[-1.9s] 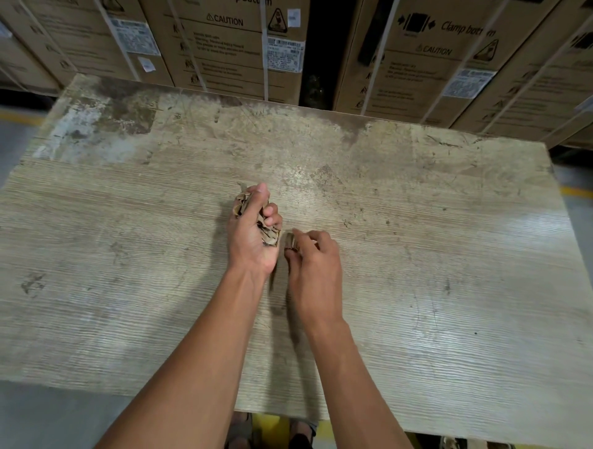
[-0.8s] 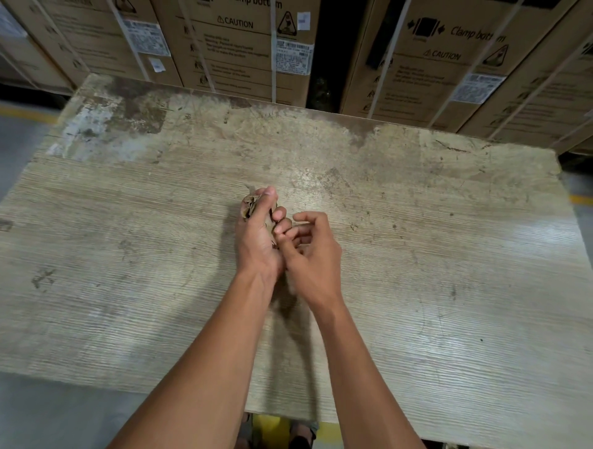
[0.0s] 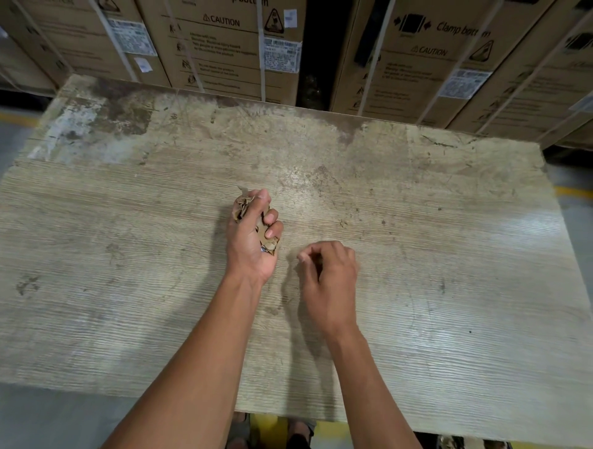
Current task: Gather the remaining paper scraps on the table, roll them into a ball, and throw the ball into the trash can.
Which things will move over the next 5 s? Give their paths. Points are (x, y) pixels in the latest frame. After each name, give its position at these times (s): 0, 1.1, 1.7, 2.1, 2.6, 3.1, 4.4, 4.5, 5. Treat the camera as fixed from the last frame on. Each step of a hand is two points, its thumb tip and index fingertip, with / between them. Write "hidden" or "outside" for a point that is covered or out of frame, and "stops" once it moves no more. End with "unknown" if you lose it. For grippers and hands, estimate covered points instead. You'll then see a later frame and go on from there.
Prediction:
bunch of brown paper scraps: (259, 225) (262, 226) (285, 224) (329, 240) (452, 304) outside outside outside outside
left hand: (267, 196)/(262, 198) (269, 195)/(266, 198) (293, 192)/(289, 194) (345, 211)/(340, 212) (459, 265)/(469, 286) outside (499, 448)/outside (491, 443)/outside (475, 439)/(474, 434)
right hand: (304, 254)/(301, 255) (339, 230)/(352, 218) (321, 218)/(311, 224) (344, 237)/(348, 223) (477, 286)/(458, 263) outside outside outside outside

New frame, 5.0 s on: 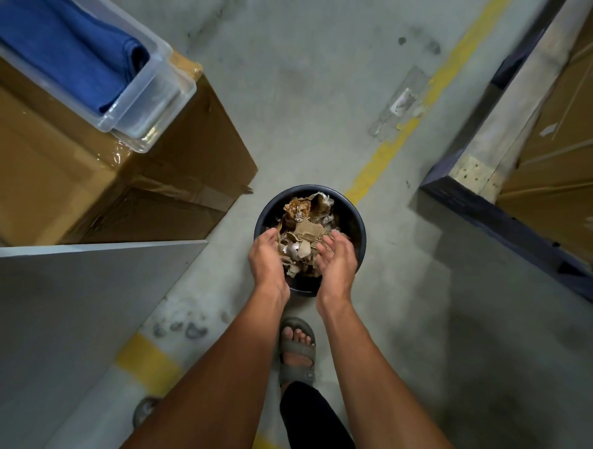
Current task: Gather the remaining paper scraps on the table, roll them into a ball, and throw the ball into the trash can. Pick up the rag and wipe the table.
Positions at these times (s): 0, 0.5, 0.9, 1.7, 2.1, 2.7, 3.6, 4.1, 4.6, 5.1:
blue rag: (74, 51) (74, 51) (74, 51) (88, 45) (87, 40) outside hidden hidden outside outside
left hand: (270, 238)/(277, 229) (273, 200)/(303, 200) outside outside outside outside unknown
right hand: (333, 240)/(328, 231) (307, 205)/(296, 209) (193, 16)/(175, 36) (69, 29)/(92, 30) (88, 35)/(97, 35) outside unknown

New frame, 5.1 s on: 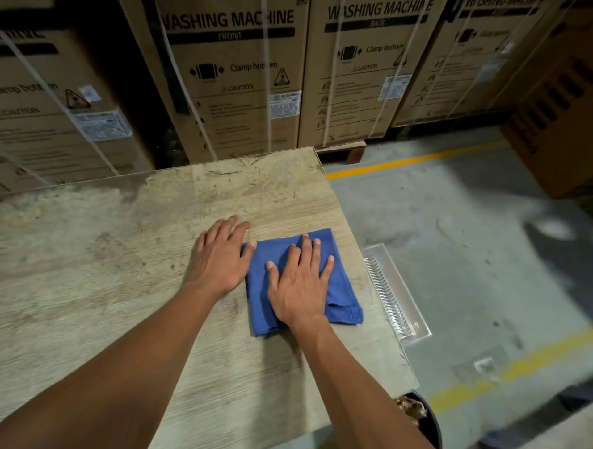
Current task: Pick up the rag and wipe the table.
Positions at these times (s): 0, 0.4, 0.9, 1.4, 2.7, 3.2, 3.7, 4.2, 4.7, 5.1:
blue rag: (302, 281) (310, 244) (297, 176) (303, 209) (245, 184) (241, 216) (230, 192) (228, 204) (239, 253) (225, 184)
left hand: (252, 239)/(247, 219) (237, 207)/(230, 184) (233, 198)/(223, 175) (228, 196)/(221, 175) (174, 201)/(156, 183) (172, 201)/(156, 182) stops
right hand: (272, 261)/(295, 246) (279, 222)/(304, 208) (271, 158)/(293, 150) (269, 194)/(295, 178) (207, 170)/(244, 150) (211, 213)/(209, 201) (196, 186)/(200, 166) (191, 197)/(197, 174) (202, 251)/(207, 224) (190, 177)/(196, 160)

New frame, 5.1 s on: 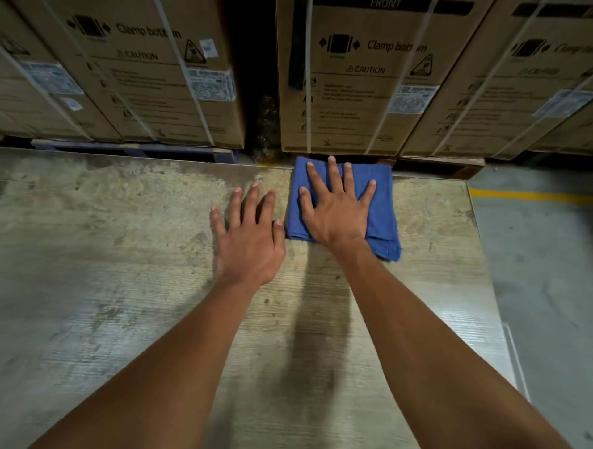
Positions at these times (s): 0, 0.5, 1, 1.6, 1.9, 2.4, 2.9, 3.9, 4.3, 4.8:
blue rag: (343, 206) (396, 292) (418, 236) (447, 217) (464, 329) (435, 301) (364, 382) outside (382, 332) outside
left hand: (277, 218)/(267, 188) (308, 239)/(295, 211) (332, 224)/(323, 193) (330, 226)/(321, 194) (330, 232)/(323, 201) (274, 304)/(262, 265) (262, 306)/(260, 266) (274, 377)/(266, 327) (278, 378)/(269, 328) (290, 385)/(272, 336)
right hand: (306, 188)/(315, 165) (352, 270)/(364, 235) (379, 218)/(388, 190) (414, 200)/(425, 174) (422, 302)/(439, 268) (390, 276)/(404, 242) (309, 383)/(306, 335) outside/(300, 419) (334, 316)/(347, 277) (410, 432)/(422, 379)

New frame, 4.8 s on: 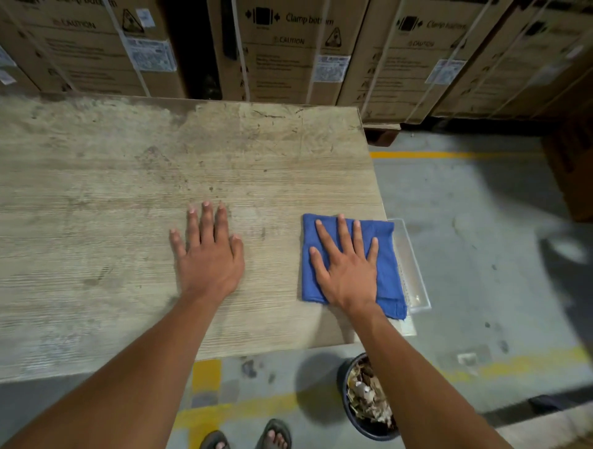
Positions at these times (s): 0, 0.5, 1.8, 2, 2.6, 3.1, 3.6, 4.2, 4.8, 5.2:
blue rag: (352, 264) (362, 227) (368, 243) (372, 283) (345, 291) (295, 225) (241, 309) (195, 277) (196, 269) (194, 290)
left hand: (232, 234)/(217, 205) (236, 234)/(219, 204) (236, 233)/(219, 206) (235, 234)/(219, 205) (236, 234)/(219, 207) (227, 230)/(220, 204) (197, 238)/(201, 221) (227, 282)/(235, 259) (241, 258)/(229, 227) (246, 283)/(243, 249)
right hand: (315, 249)/(323, 220) (331, 212)/(340, 189) (339, 227)/(349, 203) (344, 262)/(360, 237) (312, 271)/(331, 244) (260, 208)/(273, 185) (229, 276)/(240, 242) (307, 238)/(315, 212) (298, 236)/(312, 208) (298, 238)/(312, 210)

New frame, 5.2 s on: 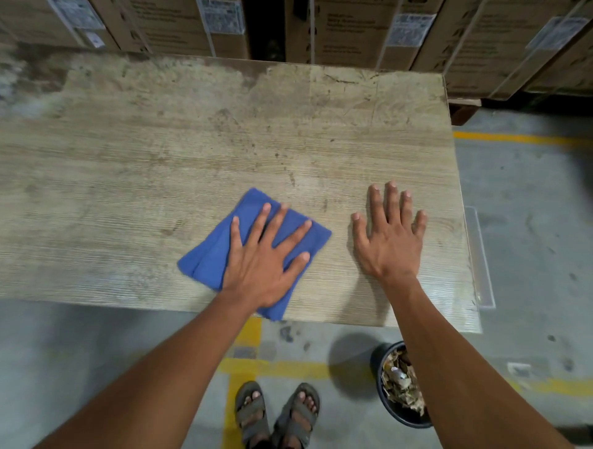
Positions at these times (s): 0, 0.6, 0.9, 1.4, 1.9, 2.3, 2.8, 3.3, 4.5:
blue rag: (255, 253) (264, 272) (268, 190) (271, 274) (275, 148) (257, 220) (290, 115) (291, 112) (276, 136)
left hand: (304, 253)/(303, 219) (311, 281)/(313, 244) (312, 191)/(310, 161) (319, 283)/(322, 247) (318, 149)/(317, 123) (306, 225)/(300, 191) (331, 114)/(327, 89) (333, 110)/(330, 86) (316, 135)/(308, 110)
right hand: (361, 214)/(380, 186) (360, 214)/(379, 186) (360, 214)/(380, 186) (360, 214)/(379, 187) (348, 151)/(365, 131) (347, 146)/(365, 126) (360, 128)/(372, 109) stops

